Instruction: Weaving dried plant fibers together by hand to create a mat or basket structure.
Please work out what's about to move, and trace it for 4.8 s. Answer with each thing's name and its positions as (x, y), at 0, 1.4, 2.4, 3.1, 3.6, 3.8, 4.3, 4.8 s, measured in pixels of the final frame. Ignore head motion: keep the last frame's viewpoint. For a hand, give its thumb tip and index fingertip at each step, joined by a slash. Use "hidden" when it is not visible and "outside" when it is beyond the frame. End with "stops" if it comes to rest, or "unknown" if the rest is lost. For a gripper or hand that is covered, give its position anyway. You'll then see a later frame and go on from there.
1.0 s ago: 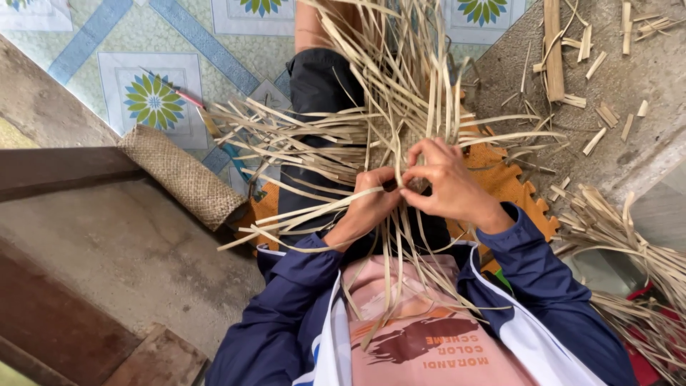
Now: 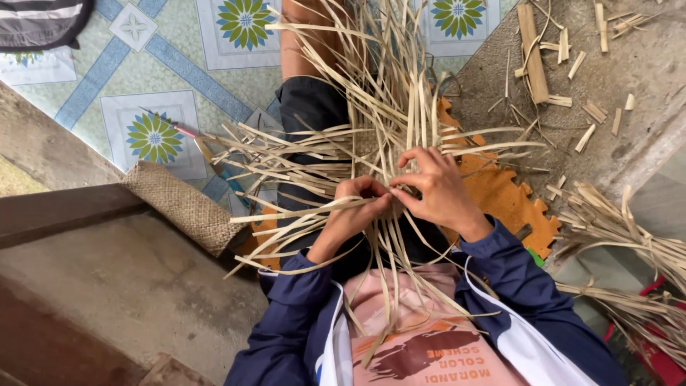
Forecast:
left hand: (389, 197)/(386, 198) (392, 193)/(389, 186) (391, 192)/(387, 178) (402, 193)/(391, 184) (395, 190)/(386, 181) (394, 188)/(383, 179) (398, 189)/(387, 173) (395, 188)/(378, 184)
right hand: (394, 186)/(398, 184) (396, 193)/(395, 196) (391, 204)/(398, 210) (489, 318)/(439, 272) (402, 202)/(388, 197) (399, 197)/(394, 196) (399, 170)/(404, 175) (394, 196)/(399, 187)

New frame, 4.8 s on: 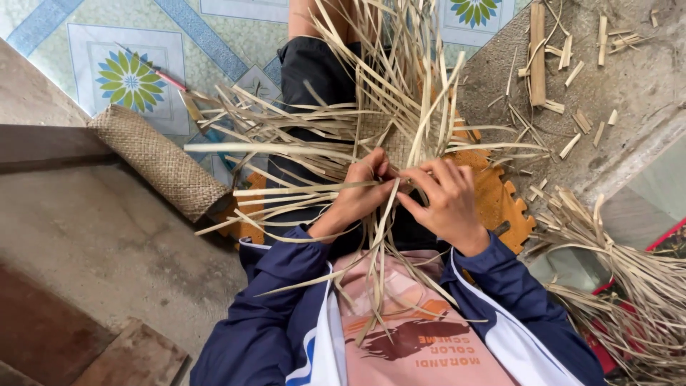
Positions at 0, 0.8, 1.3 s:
left hand: (399, 180)/(382, 174) (401, 188)/(398, 181) (402, 187)/(404, 182)
right hand: (398, 188)/(404, 180) (410, 185)/(417, 177) (376, 197)/(381, 196)

